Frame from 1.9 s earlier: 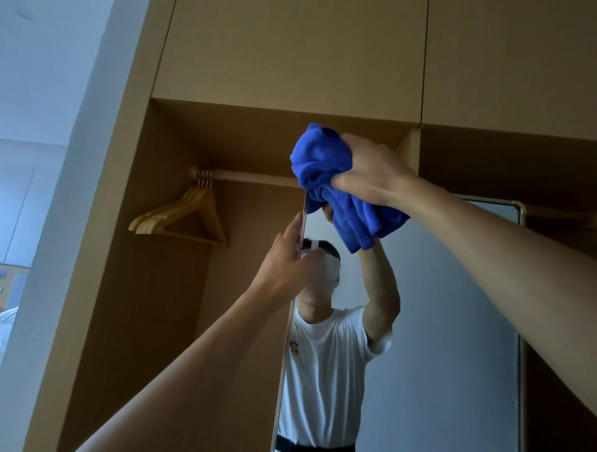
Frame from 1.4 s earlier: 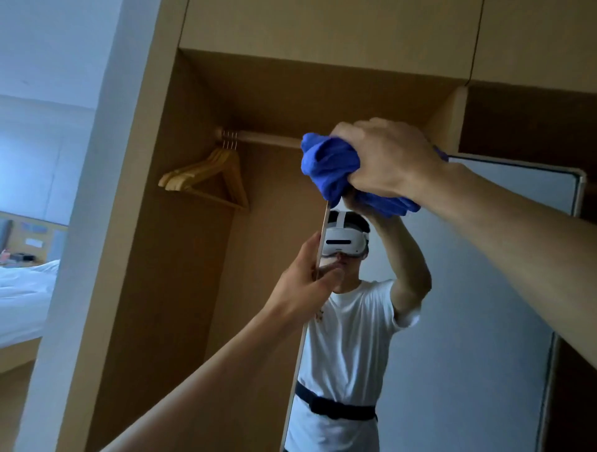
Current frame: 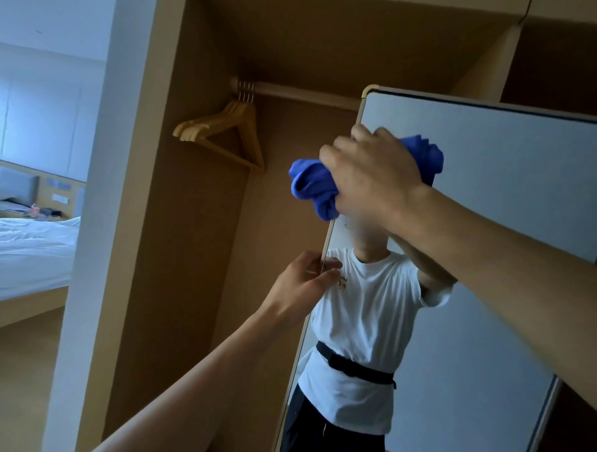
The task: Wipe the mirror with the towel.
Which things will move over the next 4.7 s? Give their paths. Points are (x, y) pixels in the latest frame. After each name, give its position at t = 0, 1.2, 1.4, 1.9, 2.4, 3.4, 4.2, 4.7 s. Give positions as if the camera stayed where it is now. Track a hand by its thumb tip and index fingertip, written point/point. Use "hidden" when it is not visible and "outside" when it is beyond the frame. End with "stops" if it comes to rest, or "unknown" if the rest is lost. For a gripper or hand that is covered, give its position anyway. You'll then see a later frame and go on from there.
blue towel: (350, 175) (320, 295) (312, 329) (326, 276) (310, 378) (291, 437) outside outside
framed mirror door: (448, 280) (421, 288) (417, 289) (416, 300) (398, 320) (381, 363) (374, 394) (372, 410)
left hand: (335, 271)/(334, 260) (295, 388)/(306, 346) (293, 400)/(301, 355) (286, 411)/(298, 381) (259, 395)/(282, 397) outside outside outside
right hand: (337, 182)/(334, 163) (306, 304)/(303, 286) (295, 343)/(291, 324) (316, 287)/(309, 264) (290, 387)/(283, 371) (268, 447)/(264, 427) outside/(259, 449) outside

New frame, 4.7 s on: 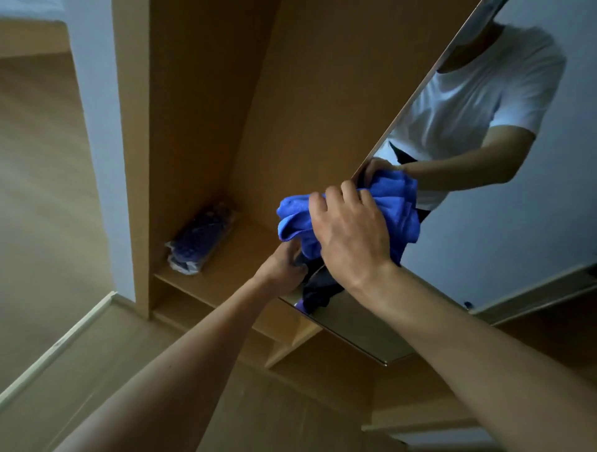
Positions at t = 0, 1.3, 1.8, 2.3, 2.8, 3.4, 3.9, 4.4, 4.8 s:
blue towel: (345, 222) (311, 250) (287, 293) (290, 290) (282, 300) (265, 333) (259, 343) (263, 327) (283, 332)
framed mirror door: (466, 182) (405, 246) (381, 257) (368, 266) (359, 271) (361, 269) (364, 279) (364, 277) (369, 281)
left hand: (303, 268)/(307, 242) (269, 306)/(278, 277) (246, 309)/(254, 309) (279, 238)/(295, 254) (290, 242)/(297, 253) (275, 273)/(288, 272) (273, 286)/(285, 276) (256, 307)/(279, 278) (276, 303)/(286, 279)
right hand: (330, 220)/(323, 200) (314, 254)/(309, 226) (279, 288)/(275, 276) (280, 290)/(280, 274) (269, 298)/(274, 281) (271, 338)/(267, 321) (267, 333)/(263, 334) (270, 311)/(265, 310) (292, 321)/(285, 315)

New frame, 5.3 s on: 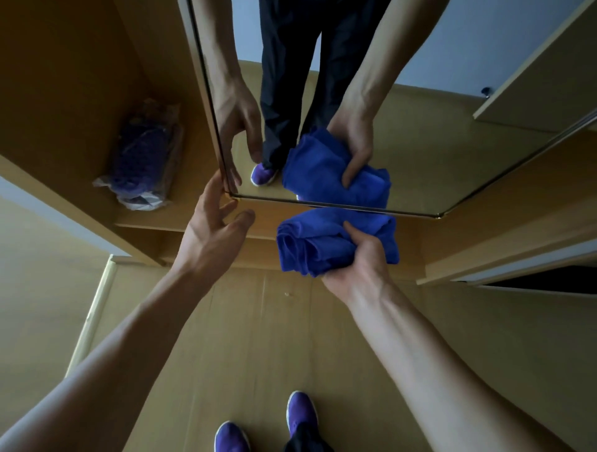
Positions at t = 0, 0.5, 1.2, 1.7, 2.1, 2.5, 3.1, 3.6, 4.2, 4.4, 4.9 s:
blue towel: (328, 240) (300, 239) (349, 241) (373, 245) (422, 253) (458, 246) (472, 252) (470, 241) (513, 217) (478, 238) (560, 201)
framed mirror door: (378, 98) (379, 98) (374, 103) (362, 101) (348, 105) (360, 93) (449, 62) (474, 16) outside outside outside
left hand: (252, 209)/(233, 165) (258, 195)/(218, 172) (282, 196)/(228, 188) (309, 205)/(277, 203) (373, 210)/(331, 204) (416, 226)/(377, 212) (571, 188)/(566, 177) (559, 144)/(553, 130) (588, 149)/(569, 134) (573, 145)/(565, 126) outside/(583, 118)
right hand: (338, 221)/(327, 213) (306, 217)/(293, 221) (356, 221)/(348, 226) (379, 224)/(371, 229) (421, 235)/(416, 237) (456, 231)/(462, 227) (471, 222)/(475, 228) (468, 220)/(472, 224) (512, 193)/(501, 204) (473, 214)/(477, 228) (559, 172)/(550, 181)

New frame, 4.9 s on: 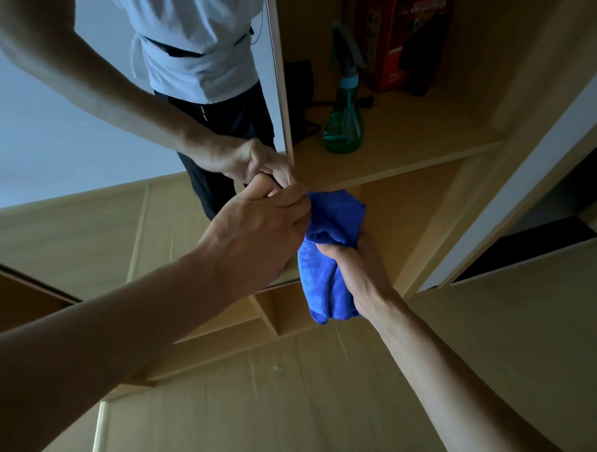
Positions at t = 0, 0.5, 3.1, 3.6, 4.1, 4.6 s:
blue towel: (330, 252) (324, 278) (335, 82) outside outside hidden
framed mirror door: (145, 144) (97, 96) hidden hidden hidden hidden
left hand: (286, 227)/(286, 213) (280, 180)/(290, 167) outside unknown
right hand: (315, 236)/(322, 239) (310, 259)/(321, 268) (310, 44)/(330, 11) outside outside unknown

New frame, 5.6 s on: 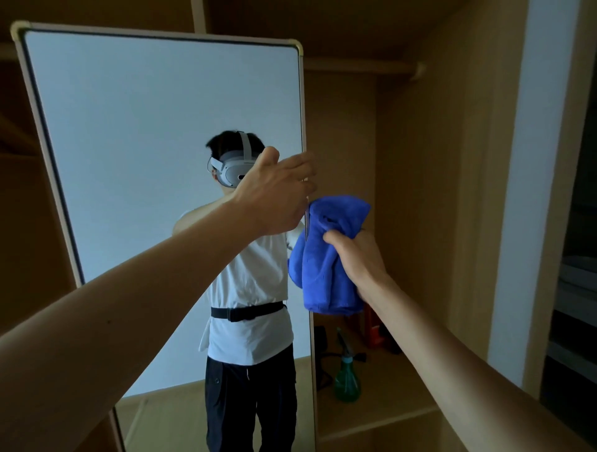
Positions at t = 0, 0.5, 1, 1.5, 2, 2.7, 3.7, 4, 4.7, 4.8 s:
blue towel: (333, 253) (331, 226) (335, 223) (329, 158) (333, 163) (329, 103) (305, 29) (290, 25) (111, 21) (94, 20)
framed mirror door: (182, 238) (188, 238) (187, 232) (184, 220) (185, 211) (187, 206) (188, 192) stops
left hand: (300, 196)/(307, 187) (301, 174)/(311, 165) (303, 148)/(310, 138) (304, 107)/(313, 89) (283, 73)/(278, 22) (282, 74)/(274, 26) (208, 58)/(200, 23) (134, 37)/(131, 32) (48, 57)/(6, 12) (50, 69)/(4, 18)
right hand: (326, 236)/(326, 242) (323, 204)/(324, 211) (323, 203)/(324, 208) (320, 134)/(320, 138) (321, 141)/(320, 148) (320, 78)/(321, 82) (294, 21)/(294, 23) (280, 25)/(285, 15) (79, 2)/outside (66, 2)/outside

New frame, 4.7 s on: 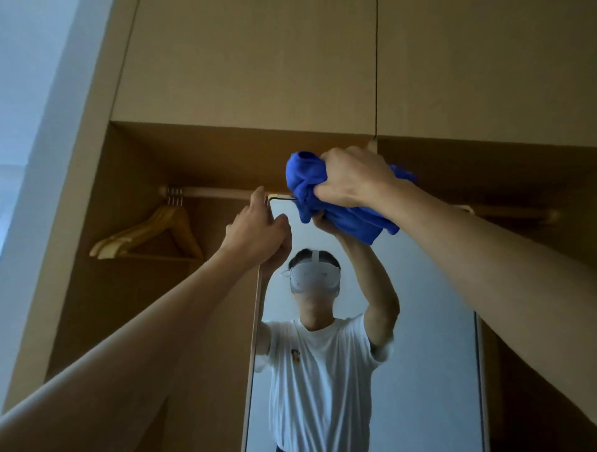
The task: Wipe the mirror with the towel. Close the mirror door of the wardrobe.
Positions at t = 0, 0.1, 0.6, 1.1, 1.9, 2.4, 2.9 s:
blue towel: (334, 196) (322, 195) (278, 213) (356, 369) outside outside outside
framed mirror door: (366, 328) (365, 328) (362, 346) (368, 412) (368, 412) (366, 435) (386, 442)
left hand: (283, 216)/(263, 187) (281, 223)/(260, 191) (271, 255)/(264, 223) (308, 338)/(293, 294) outside outside outside
right hand: (319, 186)/(328, 182) (310, 186)/(318, 182) (276, 210)/(275, 194) (345, 353)/(337, 331) outside outside outside

